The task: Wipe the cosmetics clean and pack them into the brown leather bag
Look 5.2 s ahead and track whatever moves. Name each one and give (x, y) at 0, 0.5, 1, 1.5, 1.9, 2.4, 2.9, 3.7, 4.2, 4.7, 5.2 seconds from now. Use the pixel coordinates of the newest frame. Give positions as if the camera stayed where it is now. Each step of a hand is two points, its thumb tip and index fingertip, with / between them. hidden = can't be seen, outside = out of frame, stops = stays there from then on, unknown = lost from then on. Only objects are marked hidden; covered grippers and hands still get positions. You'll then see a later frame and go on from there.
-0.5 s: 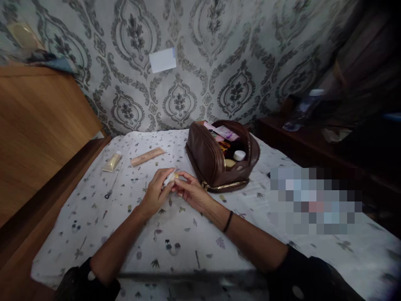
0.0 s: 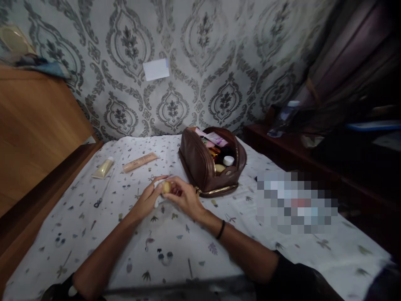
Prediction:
small yellow cosmetic jar: (167, 187) (192, 172) (220, 156) (217, 156) (216, 155) (217, 159) stops
white wipe: (158, 191) (160, 202) (162, 204) (163, 205) (164, 205) (164, 202) (138, 176) (100, 193) (162, 191) (166, 179) (154, 190)
pale yellow tube with white cap: (103, 168) (103, 168) (103, 168) (103, 168) (103, 168) (103, 168) (103, 168) (111, 171) (170, 180) (169, 194) (167, 214)
left hand: (163, 183)/(168, 176) (165, 183)/(167, 181) (168, 182)/(169, 184) (169, 183)/(169, 186) (169, 184)/(170, 187) (167, 183)/(170, 186) (136, 161)/(138, 162) (113, 172)/(102, 178) (170, 194)/(163, 177) (168, 180)/(169, 168) (160, 184)/(154, 198)
right hand: (162, 194)/(165, 184) (192, 179)/(189, 166) (219, 160)/(221, 158) (222, 161)/(223, 159) (223, 160)/(224, 160) (223, 155)/(221, 155) (170, 199)/(171, 205) (156, 200)/(153, 200) (171, 175)/(158, 180) unknown

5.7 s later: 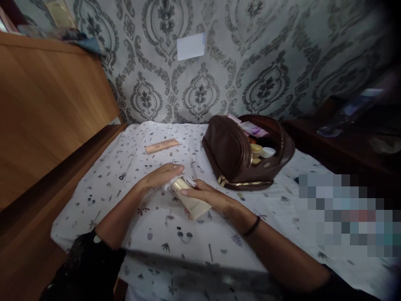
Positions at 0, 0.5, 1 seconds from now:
white wipe: (170, 184) (166, 175) (166, 182)
pale yellow tube with white cap: (190, 199) (197, 188) (197, 189)
left hand: (186, 168)/(178, 182) (175, 163)/(180, 157) (181, 164)/(182, 169)
right hand: (179, 191)/(182, 196) (191, 176)/(176, 185) (189, 178)/(178, 185)

